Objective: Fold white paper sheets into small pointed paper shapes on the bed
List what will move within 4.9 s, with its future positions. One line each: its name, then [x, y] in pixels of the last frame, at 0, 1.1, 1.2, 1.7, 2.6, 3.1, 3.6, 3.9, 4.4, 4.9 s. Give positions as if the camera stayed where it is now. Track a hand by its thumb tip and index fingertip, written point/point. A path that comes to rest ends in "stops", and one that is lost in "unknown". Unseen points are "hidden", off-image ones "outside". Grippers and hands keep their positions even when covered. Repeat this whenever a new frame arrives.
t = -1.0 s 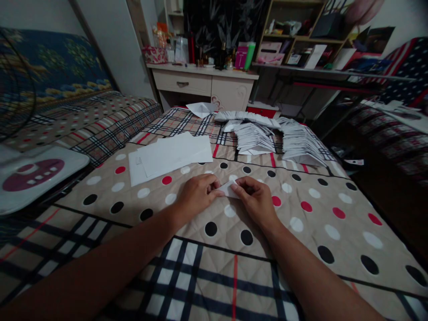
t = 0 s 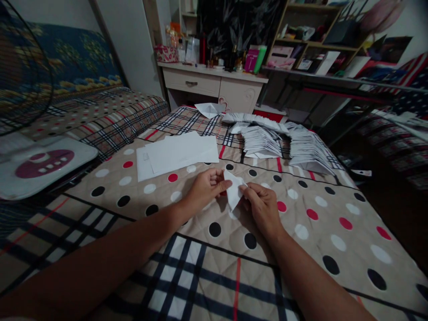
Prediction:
small folded white paper boat: [233, 191] [240, 180] [241, 179] [237, 186] [231, 189] [229, 191] [228, 192] [232, 203] [242, 193] [239, 191]
left hand: [234, 182]/[229, 181] [227, 187]/[228, 190] [226, 184]/[226, 188] [229, 174]/[225, 177] [227, 184]/[232, 176] [228, 186]/[231, 180] [224, 185]/[234, 185] [235, 191]/[239, 192] [231, 202]/[246, 197] [235, 206]/[237, 204]
right hand: [241, 186]/[246, 203] [243, 186]/[243, 200] [243, 186]/[241, 199] [236, 193]/[230, 197] [238, 193]/[230, 184] [239, 195]/[230, 185] [231, 194]/[227, 186] [236, 192]/[233, 196] [240, 189]/[245, 201] [241, 186]/[241, 186]

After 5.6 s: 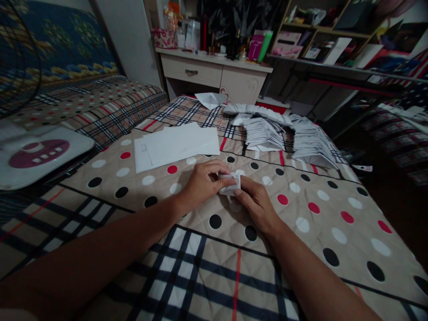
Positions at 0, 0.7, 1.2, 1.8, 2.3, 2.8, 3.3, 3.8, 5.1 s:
small folded white paper boat: [231, 184] [228, 189] [225, 196] [236, 180] [226, 184] [235, 174] [231, 185] [236, 189] [241, 182]
left hand: [237, 181]/[233, 180] [235, 182]/[232, 184] [235, 183]/[235, 180] [234, 183]/[222, 190] [230, 170]/[221, 178] [234, 179]/[226, 189] [234, 174]/[233, 175] [238, 185]/[238, 187] [232, 194]/[227, 183]
right hand: [236, 188]/[227, 190] [234, 191]/[229, 198] [228, 190]/[235, 204] [235, 181]/[238, 188] [229, 186]/[237, 203] [234, 181]/[236, 195] [238, 180]/[236, 192] [238, 188]/[233, 179] [261, 181]/[252, 178]

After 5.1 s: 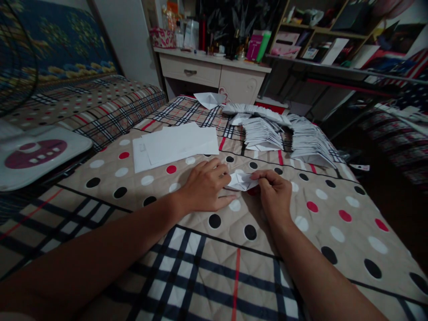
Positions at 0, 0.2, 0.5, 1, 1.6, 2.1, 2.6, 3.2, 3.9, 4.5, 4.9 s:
small folded white paper boat: [241, 182] [234, 179] [233, 184] [237, 180] [236, 182] [231, 182] [242, 171] [248, 173] [240, 171] [239, 177] [259, 163]
left hand: [232, 193]/[227, 183] [225, 184]/[221, 175] [226, 186]/[226, 182] [226, 180]/[221, 181] [232, 184]/[227, 182] [227, 176]/[226, 176] [236, 176]/[228, 171] [230, 171]/[230, 174] [223, 176]/[223, 171] [217, 178]/[226, 173] [221, 180]/[227, 174]
right hand: [260, 180]/[252, 177] [254, 183]/[244, 180] [248, 188]/[238, 185] [232, 188]/[240, 174] [234, 185]/[236, 184] [237, 183]/[241, 182] [240, 177]/[243, 175] [254, 170]/[247, 184] [248, 177]/[251, 171] [252, 179]/[248, 174] [276, 165]/[271, 165]

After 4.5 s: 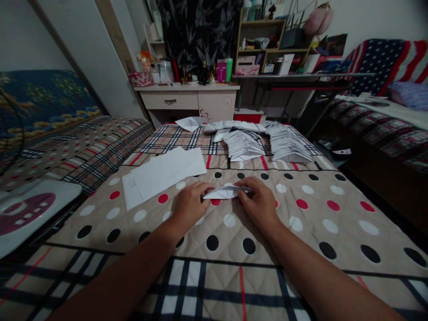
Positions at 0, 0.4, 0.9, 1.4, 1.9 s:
small folded white paper boat: [226, 192] [243, 174] [246, 156] [242, 153] [242, 153]
left hand: [208, 197]/[216, 190] [212, 198]/[217, 191] [211, 197]/[217, 191] [212, 196]/[217, 190] [178, 177]/[171, 165]
right hand: [240, 190]/[235, 186] [259, 172]/[255, 172] [262, 156]/[259, 152] [242, 165]/[241, 156] [235, 184]/[236, 170]

